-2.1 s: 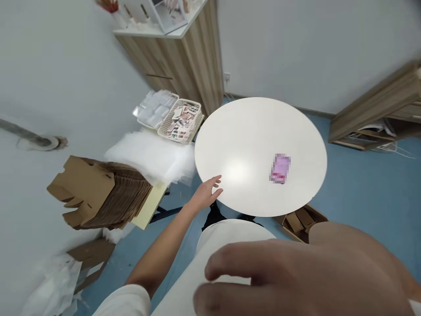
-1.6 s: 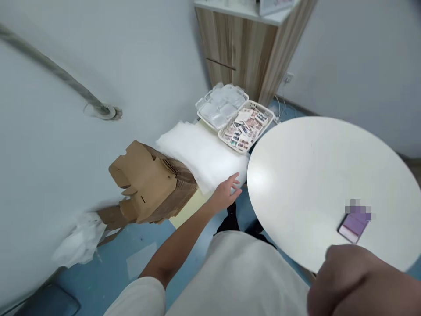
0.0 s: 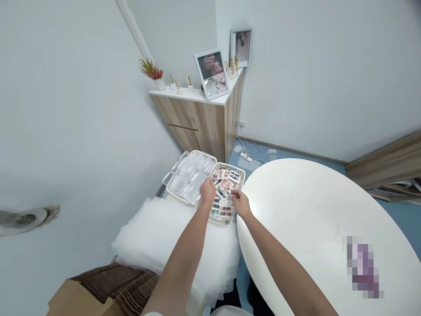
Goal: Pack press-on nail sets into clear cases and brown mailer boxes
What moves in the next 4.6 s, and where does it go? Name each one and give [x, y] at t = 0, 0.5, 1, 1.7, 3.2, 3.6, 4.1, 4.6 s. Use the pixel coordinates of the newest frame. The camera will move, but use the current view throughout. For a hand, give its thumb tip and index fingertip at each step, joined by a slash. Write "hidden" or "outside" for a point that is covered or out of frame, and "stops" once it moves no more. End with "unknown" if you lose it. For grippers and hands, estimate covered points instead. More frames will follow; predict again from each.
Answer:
card of dark press-on nails: [224, 192] [253, 213] [295, 266] [279, 241] [277, 237] stops
left hand: [212, 181]/[214, 180] [245, 215]/[249, 214] [290, 266]/[283, 252] [274, 241]/[274, 241] [271, 258]/[265, 244] [225, 227]/[220, 219] [192, 200]/[184, 196] [189, 199]/[185, 198]
right hand: [233, 196]/[231, 191] [263, 217]/[257, 212] [310, 273]/[302, 263] [285, 251]/[281, 244] [294, 261]/[289, 248] [247, 230]/[242, 223] [203, 198]/[203, 189] [201, 199]/[202, 192]

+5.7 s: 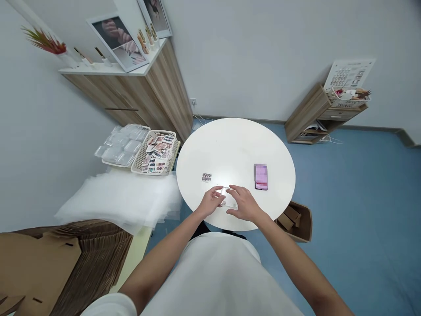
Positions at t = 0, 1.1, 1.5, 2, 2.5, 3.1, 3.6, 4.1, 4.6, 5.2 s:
clear hinged plastic case: [227, 197] [227, 191] [227, 192] [227, 190] [233, 191] [231, 188] [230, 183] [228, 178] stops
left hand: [225, 195]/[224, 188] [226, 203]/[227, 183] [226, 204]/[227, 186] [224, 200]/[227, 186] [224, 195]/[228, 193] [225, 194]/[226, 191] [224, 188]/[224, 182] [222, 186]/[223, 180] stops
right hand: [229, 211]/[226, 191] [231, 203]/[226, 187] [230, 204]/[224, 189] [230, 191]/[226, 184] [243, 172]/[238, 180] [239, 192]/[238, 187] [237, 188]/[235, 184] [233, 185]/[234, 179] [232, 186]/[236, 178] [235, 185]/[238, 177]

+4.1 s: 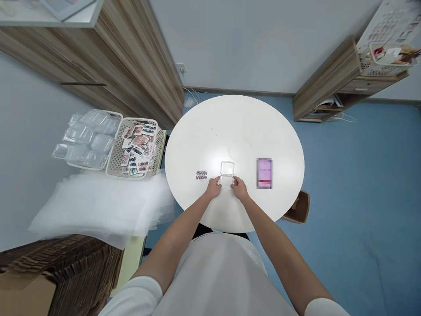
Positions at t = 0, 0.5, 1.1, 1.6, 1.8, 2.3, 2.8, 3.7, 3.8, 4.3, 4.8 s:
card of dark press-on nails: [201, 175] [201, 175] [201, 175] [201, 175] [201, 176] [201, 176] [204, 177] [228, 179] [228, 180] [227, 180] [226, 187]
left hand: [221, 186]/[221, 178] [221, 187]/[220, 176] [221, 188]/[220, 177] [196, 182]/[192, 174] [198, 183]/[194, 174] [195, 179]/[193, 174] [200, 175]/[200, 175] [224, 183]/[225, 182] [224, 184]/[225, 182] [221, 183]/[223, 181] [220, 186]/[220, 182]
right hand: [233, 186]/[233, 177] [231, 186]/[236, 175] [235, 186]/[239, 175] [206, 186]/[208, 174] [202, 185]/[208, 172] [201, 183]/[210, 172] [209, 185]/[212, 174] [233, 187]/[230, 181] [232, 187]/[230, 181] [233, 185]/[236, 177] [232, 188]/[233, 183]

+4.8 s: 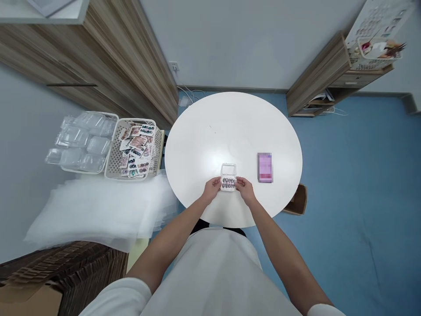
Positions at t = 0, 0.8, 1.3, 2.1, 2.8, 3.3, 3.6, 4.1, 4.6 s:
card of dark press-on nails: [228, 183] [232, 196] [234, 199] [232, 202] [232, 197] [230, 195] [224, 192] [202, 173] [196, 164]
clear hinged plastic case: [228, 178] [231, 190] [233, 192] [232, 199] [232, 197] [230, 194] [224, 191] [201, 172] [196, 163]
left hand: [222, 183]/[222, 179] [225, 196]/[226, 192] [227, 198]/[228, 193] [222, 199]/[226, 194] [226, 204]/[224, 192] [223, 203]/[218, 190] [216, 200]/[214, 189] [197, 179]/[195, 170] [192, 171]/[192, 163]
right hand: [235, 183]/[235, 179] [236, 205]/[241, 188] [239, 207]/[243, 189] [245, 199]/[238, 191] [241, 205]/[241, 195] [237, 203]/[239, 195] [230, 201]/[232, 192] [206, 179]/[207, 171] [198, 171]/[197, 165]

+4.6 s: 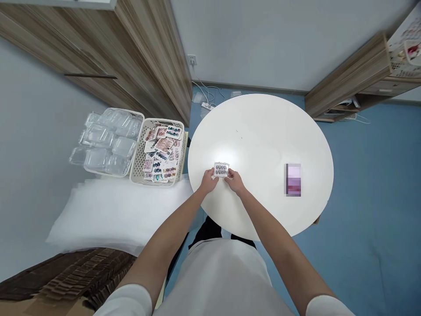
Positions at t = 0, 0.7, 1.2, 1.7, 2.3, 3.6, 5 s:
white foam wrapping sheet: [118, 213] [118, 213] [118, 213] [118, 213] [110, 231] [258, 197] [257, 183]
left hand: [218, 178]/[216, 169] [216, 185]/[211, 175] [181, 232]/[172, 225] [143, 244]/[132, 255] [149, 245]/[151, 240] [244, 197]/[236, 181] [223, 186]/[219, 174]
right hand: [226, 179]/[223, 172] [233, 188]/[236, 176] [210, 217]/[204, 211] [151, 220]/[147, 204] [122, 221]/[130, 209] [281, 213]/[277, 207] [244, 189]/[243, 180]

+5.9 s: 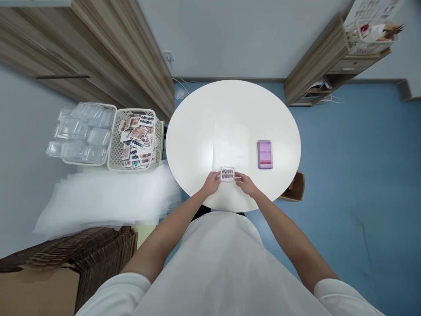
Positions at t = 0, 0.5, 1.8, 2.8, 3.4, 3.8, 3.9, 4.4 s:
card of dark press-on nails: [228, 175] [230, 185] [229, 183] [231, 182] hidden hidden hidden hidden
clear hinged plastic case: [228, 175] [230, 185] [229, 183] [231, 182] [229, 182] [228, 189] [228, 186] [227, 176]
left hand: [218, 182]/[221, 173] [223, 191]/[226, 188] [216, 187]/[209, 185] [225, 190]/[232, 184] [226, 192]/[231, 185] [223, 196]/[230, 190] [224, 192]/[229, 188] [224, 181]/[227, 173]
right hand: [237, 184]/[232, 173] [239, 195]/[233, 185] [244, 193]/[243, 189] [237, 186]/[245, 182] [232, 192]/[227, 184] [231, 196]/[229, 192] [232, 191]/[230, 189] [231, 175]/[230, 175]

